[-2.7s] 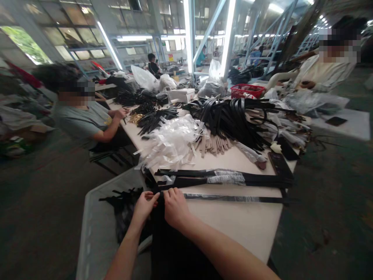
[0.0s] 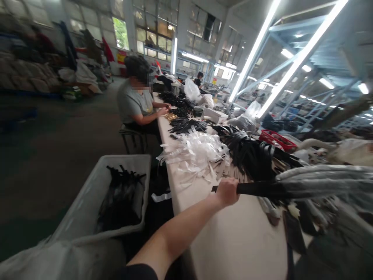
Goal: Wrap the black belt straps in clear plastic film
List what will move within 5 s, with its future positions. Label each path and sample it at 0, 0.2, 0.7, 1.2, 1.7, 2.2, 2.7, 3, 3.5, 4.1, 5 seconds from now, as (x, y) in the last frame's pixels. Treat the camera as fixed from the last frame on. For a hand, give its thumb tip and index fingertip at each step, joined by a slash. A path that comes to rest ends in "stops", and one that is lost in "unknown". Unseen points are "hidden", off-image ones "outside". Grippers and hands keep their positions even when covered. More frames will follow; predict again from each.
bundle of film-wrapped black straps: (318, 185) (242, 191) (99, 179) (114, 192) (159, 198) stops
clear plastic film sleeve: hidden hidden (180, 187) (180, 187) (186, 190) (216, 188) (229, 190) (231, 200) (239, 205) (239, 202) (218, 190)
left hand: (237, 194)/(237, 189) (178, 221)/(180, 211) (74, 245)/(75, 244) (120, 217)/(120, 213) (180, 201)/(180, 189) (204, 179)/(205, 179) (233, 203)/(236, 196) (226, 195)/(225, 197) (214, 190)/(206, 196) (213, 188)/(205, 194) (217, 203)/(211, 207)

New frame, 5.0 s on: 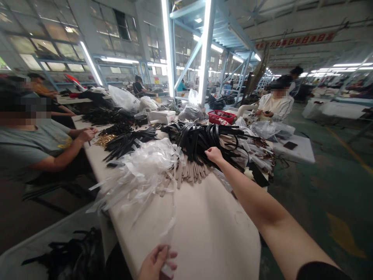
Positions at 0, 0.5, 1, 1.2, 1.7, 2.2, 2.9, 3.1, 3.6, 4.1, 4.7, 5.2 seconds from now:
clear plastic film sleeve: (172, 218) (171, 212) (170, 206) (176, 208) (176, 225) stops
black belt strap: (205, 144) (197, 144) (194, 186) (205, 190) (244, 231) (244, 238) (243, 246) (242, 246) (243, 247) (242, 246) stops
right hand: (202, 152)/(203, 152) (196, 153)/(198, 151) (202, 251)/(199, 251) (192, 241)/(190, 240) (188, 247)/(186, 255) (194, 256)/(188, 264) (190, 251)/(187, 259) (189, 250)/(187, 256) (189, 249)/(187, 256) (188, 249)/(186, 256) stops

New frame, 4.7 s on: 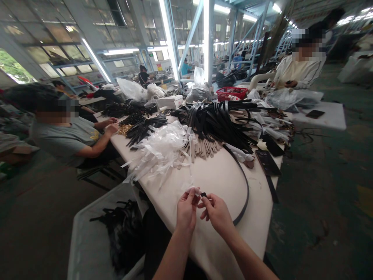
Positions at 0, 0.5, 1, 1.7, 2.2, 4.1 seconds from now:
clear plastic film sleeve: (191, 183) (190, 183) (188, 185) (178, 185) (190, 189) (221, 201)
black belt strap: (248, 194) (248, 195) (246, 199) (239, 221) (234, 242) (249, 220)
left hand: (195, 190)/(195, 191) (195, 190)/(196, 190) (199, 194)/(199, 193) (196, 203)/(202, 205) (212, 219)/(223, 229) (268, 247)/(259, 244)
right hand: (202, 197)/(201, 203) (202, 196)/(201, 202) (198, 201)/(199, 202) (204, 214)/(207, 229) (226, 238)/(229, 254) unknown

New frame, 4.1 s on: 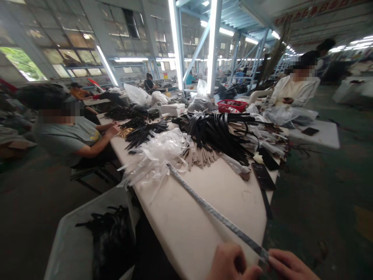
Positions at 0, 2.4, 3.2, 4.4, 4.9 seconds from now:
clear plastic film sleeve: (213, 212) (194, 207) (238, 207) (203, 193) (203, 193)
black belt strap: (239, 233) (174, 212) (201, 206) (198, 195) (198, 195)
black belt strap: hidden hidden hidden (220, 131) (215, 155)
left hand: (255, 263)/(247, 259) (121, 220)/(126, 220) (228, 208)/(229, 208) unknown

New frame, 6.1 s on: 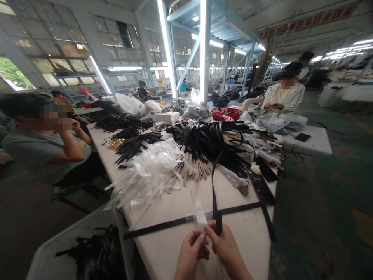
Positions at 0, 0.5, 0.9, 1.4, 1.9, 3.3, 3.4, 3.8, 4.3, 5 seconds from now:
clear plastic film sleeve: (199, 208) (194, 215) (195, 215) (189, 218) (174, 213) (182, 234) (181, 232) (193, 239) (181, 232) (183, 239)
black belt strap: (214, 194) (216, 216) (218, 228) (222, 237) (227, 248) outside (223, 279) (239, 279) (214, 247) (210, 243)
left hand: (207, 235)/(207, 243) (198, 228)/(198, 231) (199, 227)/(201, 234) (191, 236)/(193, 246) (192, 247)/(192, 264) (210, 267)/outside (209, 262)/(211, 279) outside (236, 259)/(234, 255) (231, 253)/(229, 248)
right hand: (205, 225)/(206, 232) (214, 245)/(212, 256) (205, 249)/(200, 264) (200, 267)/(203, 278) (206, 264)/outside outside outside (240, 279)/outside (245, 264)/(249, 277) (241, 256)/(249, 267)

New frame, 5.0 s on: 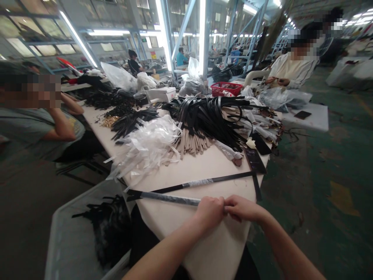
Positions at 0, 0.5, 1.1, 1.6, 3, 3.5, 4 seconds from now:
clear plastic film sleeve: (178, 200) (194, 202) (208, 202) (208, 190) (218, 199) (215, 202) (195, 183)
black belt strap: (201, 203) (212, 204) (191, 203) (193, 194) (202, 202) (193, 206) (191, 184)
left hand: (219, 209)/(218, 206) (206, 204)/(207, 202) (201, 212)/(202, 199) (166, 206)/(167, 205) (187, 214)/(191, 206) (169, 214)/(168, 213) (172, 192)/(171, 179)
right hand: (228, 210)/(233, 218) (225, 208)/(229, 215) (230, 204)/(233, 209) (185, 203)/(182, 188) (198, 213)/(193, 206) (193, 208)/(192, 207) (222, 182)/(221, 184)

